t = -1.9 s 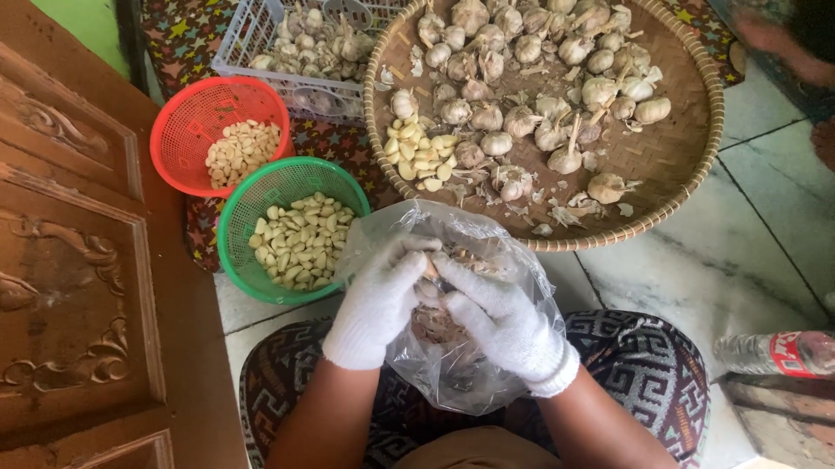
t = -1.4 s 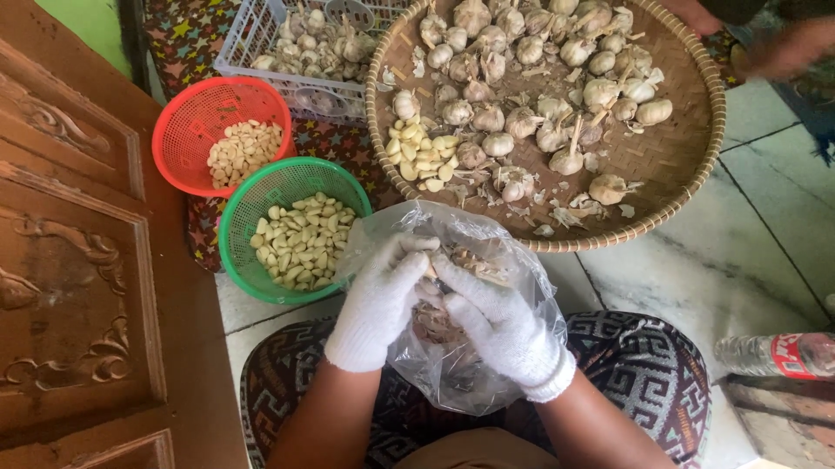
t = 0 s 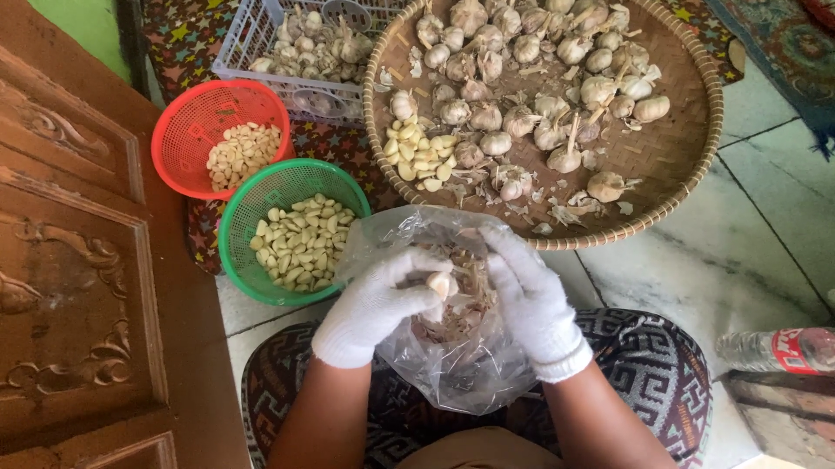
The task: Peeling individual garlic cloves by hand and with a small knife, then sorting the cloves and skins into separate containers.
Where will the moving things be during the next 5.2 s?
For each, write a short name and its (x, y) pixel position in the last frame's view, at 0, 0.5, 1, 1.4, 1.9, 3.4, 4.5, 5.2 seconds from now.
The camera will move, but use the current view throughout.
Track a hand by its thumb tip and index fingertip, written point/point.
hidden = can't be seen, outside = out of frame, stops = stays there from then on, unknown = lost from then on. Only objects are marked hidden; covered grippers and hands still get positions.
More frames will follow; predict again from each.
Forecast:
garlic clove: (440, 284) (427, 268) (430, 272) (436, 275) (436, 280) (438, 266) stops
left hand: (440, 292)/(452, 262) (437, 292)/(428, 256) (440, 300)/(432, 260) (447, 295)/(439, 265) (435, 289)/(444, 266) (440, 266)/(443, 259) (453, 289)/(444, 265) (452, 283)/(442, 256)
right hand: (497, 263)/(476, 230) (454, 307)/(441, 266) (454, 304)/(441, 266) (457, 295)/(444, 262) (461, 293)/(447, 267) (486, 283)/(465, 254) (464, 299)/(451, 262) (461, 292)/(448, 262)

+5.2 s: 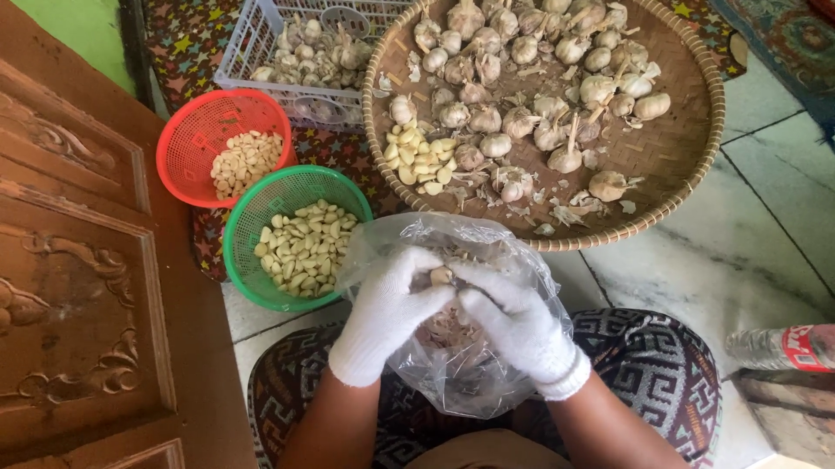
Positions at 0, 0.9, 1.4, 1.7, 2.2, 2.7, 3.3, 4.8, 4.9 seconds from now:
left hand: (453, 288)/(443, 261) (429, 285)/(437, 252) (426, 273)/(433, 251) (428, 272)/(436, 256) (438, 280)/(446, 257) (447, 281)/(454, 250) (445, 281)/(450, 254) (454, 288)/(445, 253) (453, 289)/(445, 255)
right hand: (463, 297)/(449, 267) (501, 272)/(483, 244) (480, 306)/(462, 268) (468, 317)/(458, 273) (466, 318)/(458, 271) (472, 310)/(463, 273) (467, 310)/(455, 273) (469, 304)/(452, 268) (471, 301)/(450, 268)

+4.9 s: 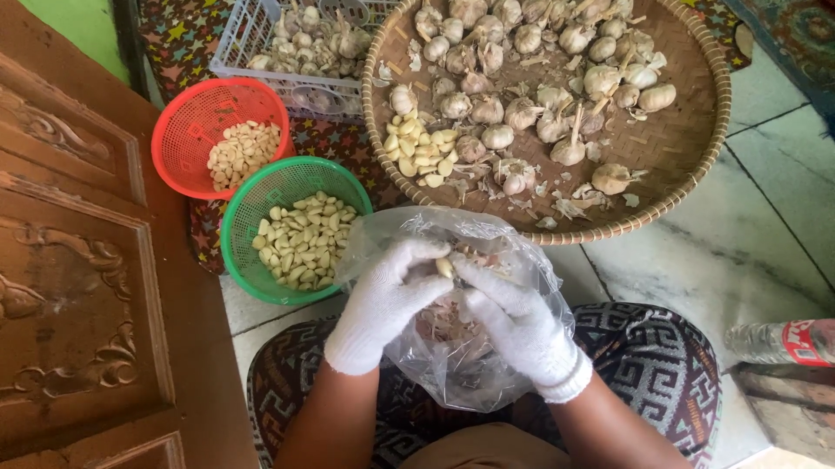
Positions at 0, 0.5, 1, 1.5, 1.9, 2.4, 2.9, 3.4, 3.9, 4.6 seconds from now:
left hand: (454, 284)/(445, 249) (455, 286)/(455, 250) (454, 285)/(456, 252) (453, 279)/(454, 251) (457, 288)/(447, 250) (465, 290)/(449, 253) (463, 290)/(448, 252) (461, 291)/(448, 261) (453, 272)/(458, 251) (442, 251)/(455, 238)
right hand: (472, 296)/(451, 262) (489, 280)/(476, 246) (480, 285)/(465, 256) (494, 268)/(478, 237) (475, 298)/(456, 263) (477, 288)/(459, 257) (469, 293)/(451, 260) (478, 305)/(463, 266) (493, 285)/(476, 254) (481, 282)/(469, 249)

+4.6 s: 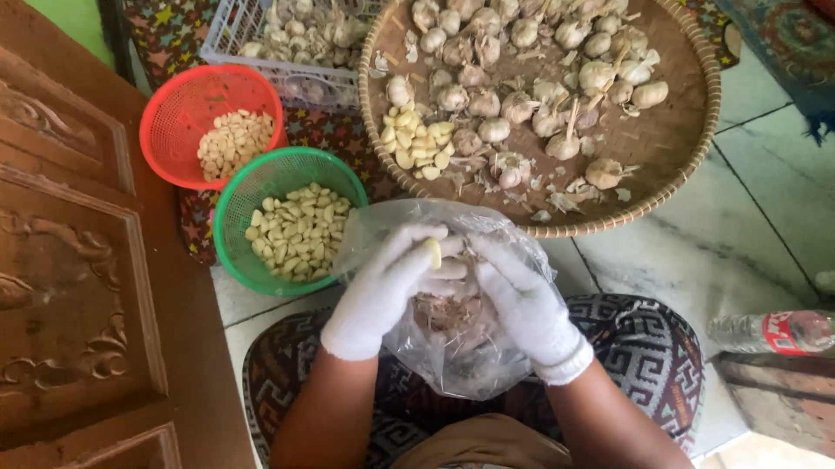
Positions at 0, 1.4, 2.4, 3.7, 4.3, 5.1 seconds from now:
small knife with pink handle: hidden (570, 203) hidden (491, 250) (444, 267) (454, 256)
left hand: (435, 244)/(448, 231) (295, 183)/(280, 168) (301, 209)/(299, 188) (461, 271)/(458, 239) (426, 252)/(433, 247) (440, 255)/(447, 262)
right hand: (474, 275)/(462, 243) (508, 170)/(516, 159) (534, 166)/(531, 149) (489, 266)/(479, 244) (443, 270)/(436, 248) (455, 259)/(452, 255)

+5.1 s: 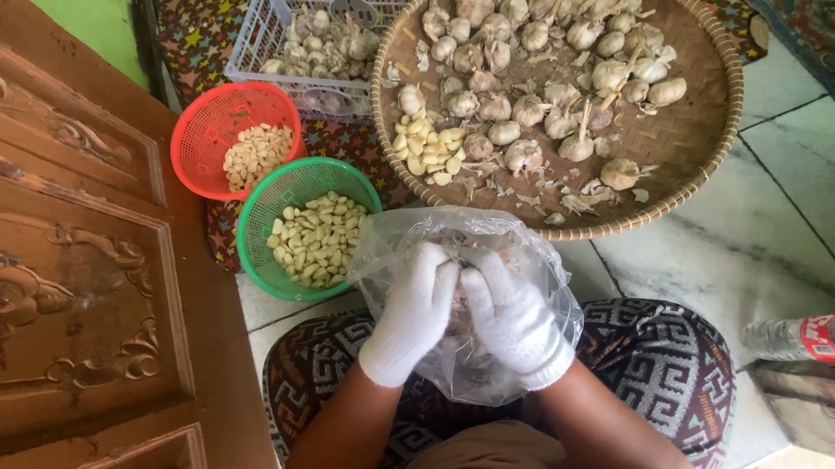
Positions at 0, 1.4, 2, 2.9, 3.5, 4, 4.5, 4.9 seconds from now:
garlic clove: hidden (469, 270) (464, 269) (454, 270) hidden hidden (445, 252) (449, 263)
left hand: (449, 261)/(456, 268) (473, 277)/(463, 253) (467, 279)/(464, 259) (449, 283)/(465, 258) (463, 281)/(463, 268) (461, 267)/(473, 265) (444, 251)/(460, 225) (456, 265)/(456, 243)
right hand: (463, 266)/(460, 261) (479, 268)/(467, 259) (485, 266)/(469, 262) (456, 278)/(466, 260) (459, 264)/(472, 268) (488, 251)/(482, 262) (483, 272)/(464, 249) (484, 283)/(465, 253)

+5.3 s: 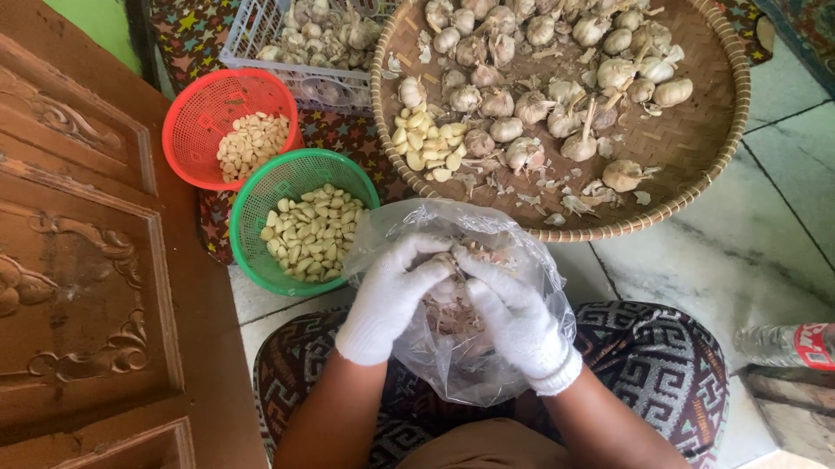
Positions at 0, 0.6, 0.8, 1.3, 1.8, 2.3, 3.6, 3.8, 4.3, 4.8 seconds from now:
garlic clove: (446, 262) (448, 262) (440, 262) (454, 278) (441, 255) (442, 262) stops
left hand: (449, 266)/(451, 244) (448, 266)/(456, 245) (460, 273)/(460, 245) (455, 291)/(479, 253) (445, 270)/(450, 240) (451, 278)/(452, 249) (455, 282)/(457, 254) (455, 280)/(459, 253) (458, 285)/(453, 249) (454, 274)/(448, 235)
right hand: (472, 287)/(457, 260) (477, 280)/(462, 255) (472, 285)/(455, 261) (500, 252)/(492, 224) (476, 302)/(469, 260) (476, 295)/(465, 263) (478, 296)/(465, 261) (478, 298)/(468, 264) (478, 295)/(464, 265) (481, 280)/(462, 257)

